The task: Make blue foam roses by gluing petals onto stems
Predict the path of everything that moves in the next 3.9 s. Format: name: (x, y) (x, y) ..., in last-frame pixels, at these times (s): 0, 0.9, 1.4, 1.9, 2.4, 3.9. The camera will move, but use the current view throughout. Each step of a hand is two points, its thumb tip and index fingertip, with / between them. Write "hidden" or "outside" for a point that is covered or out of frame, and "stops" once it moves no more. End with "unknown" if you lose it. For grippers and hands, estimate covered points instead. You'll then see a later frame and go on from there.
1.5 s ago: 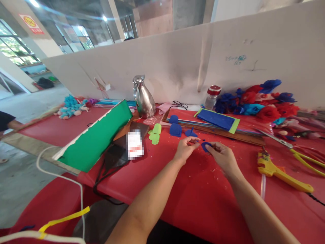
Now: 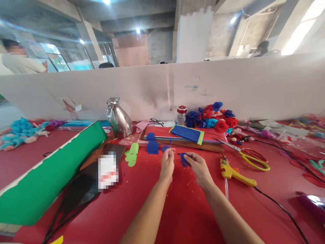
thin stem with blue tip: (171, 146) (183, 155) (183, 154) (184, 155) (184, 155) (166, 147)
blue foam petal: (184, 159) (189, 150) (188, 150) (189, 150) (188, 149) (186, 161)
left hand: (174, 149)/(175, 151) (186, 155)/(184, 156) (186, 155)/(185, 154) (188, 156)/(186, 155) (186, 156)/(184, 155) (175, 150)/(173, 151)
right hand: (184, 154)/(183, 155) (191, 150)/(192, 150) (192, 150)/(192, 150) (193, 149)/(193, 150) (192, 150)/(192, 152) (231, 177)/(225, 168)

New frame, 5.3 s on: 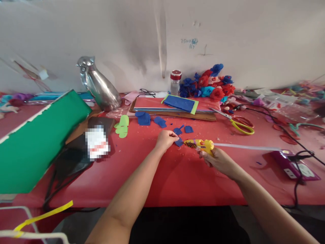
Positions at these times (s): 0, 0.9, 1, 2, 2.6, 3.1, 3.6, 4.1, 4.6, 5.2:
yellow hot glue gun: (203, 145) (201, 145) (201, 145) (207, 149) (226, 130) (227, 135) stops
thin stem with blue tip: (178, 131) (179, 131) (179, 132) (179, 130) (171, 123) (175, 125) (176, 127) (169, 120) (174, 124) (177, 125)
blue foam petal: (177, 131) (177, 131) (177, 131) (177, 131) (177, 131) (177, 131) (182, 128) (186, 124) (182, 120) (182, 121)
left hand: (178, 139)/(178, 139) (178, 140)/(178, 139) (179, 140)/(178, 139) (178, 140)/(178, 139) (175, 132)/(174, 132) (177, 132)/(176, 127) (176, 134)/(176, 127) (167, 123)/(172, 125) (178, 125)/(176, 130) (181, 127)/(178, 128)
right hand: (198, 153)/(202, 158) (195, 151)/(205, 161) (195, 151)/(206, 161) (203, 154)/(208, 157) (225, 135)/(225, 129) (192, 132)/(185, 129) unknown

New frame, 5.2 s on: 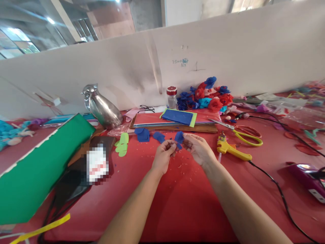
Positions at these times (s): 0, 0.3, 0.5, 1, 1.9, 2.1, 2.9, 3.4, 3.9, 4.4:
blue foam petal: (179, 137) (179, 137) (179, 137) (179, 138) (172, 134) (173, 134) (180, 139) (181, 140) (170, 134) (168, 133)
left hand: (178, 144)/(176, 145) (178, 144)/(176, 144) (178, 145)/(175, 144) (178, 145)/(175, 144) (174, 142)/(171, 142) (174, 142)/(170, 142) (179, 146)/(176, 146) (179, 146)/(177, 144) (172, 142)/(167, 141) (171, 142)/(167, 141)
right hand: (184, 135)/(184, 137) (184, 135)/(185, 138) (183, 135)/(184, 138) (183, 135)/(184, 138) (174, 147)/(176, 144) (174, 146)/(174, 142) (181, 140)/(180, 139) (182, 138)/(183, 138) (176, 148)/(174, 146) (172, 148)/(170, 149)

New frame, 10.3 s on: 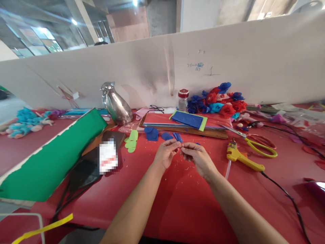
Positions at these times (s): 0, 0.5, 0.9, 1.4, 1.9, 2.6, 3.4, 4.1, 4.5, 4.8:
right hand: (181, 149)/(180, 148) (181, 148)/(180, 150) (180, 148)/(180, 150) (180, 148)/(179, 148) (181, 149)/(177, 151) (189, 145)/(186, 136) (181, 150)/(177, 150) stops

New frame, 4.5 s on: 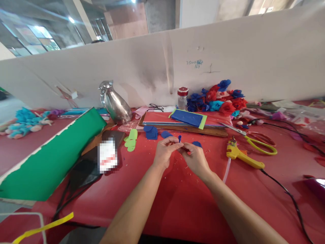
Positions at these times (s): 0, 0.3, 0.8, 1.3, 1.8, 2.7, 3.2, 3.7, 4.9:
thin stem with blue tip: (180, 141) (182, 139) (180, 139) (181, 139) (180, 141) (167, 134) (170, 134) (168, 133) (172, 137)
blue foam petal: (180, 138) (182, 136) (180, 135) (181, 136) (180, 138) (165, 131) (168, 130) (167, 129) (172, 133)
left hand: (183, 145)/(178, 143) (183, 144)/(181, 141) (181, 142)/(178, 142) (183, 144)/(181, 143) (182, 145)/(180, 144) (174, 138)/(171, 137) (179, 141)/(175, 139) (175, 140)/(172, 137) (174, 140)/(175, 140)
right hand: (179, 148)/(175, 150) (180, 148)/(175, 148) (179, 149)/(175, 151) (180, 147)/(178, 151) (182, 151)/(178, 152) (180, 149)/(176, 150) (180, 148)/(176, 150) (179, 152)/(174, 152) (188, 150)/(186, 150)

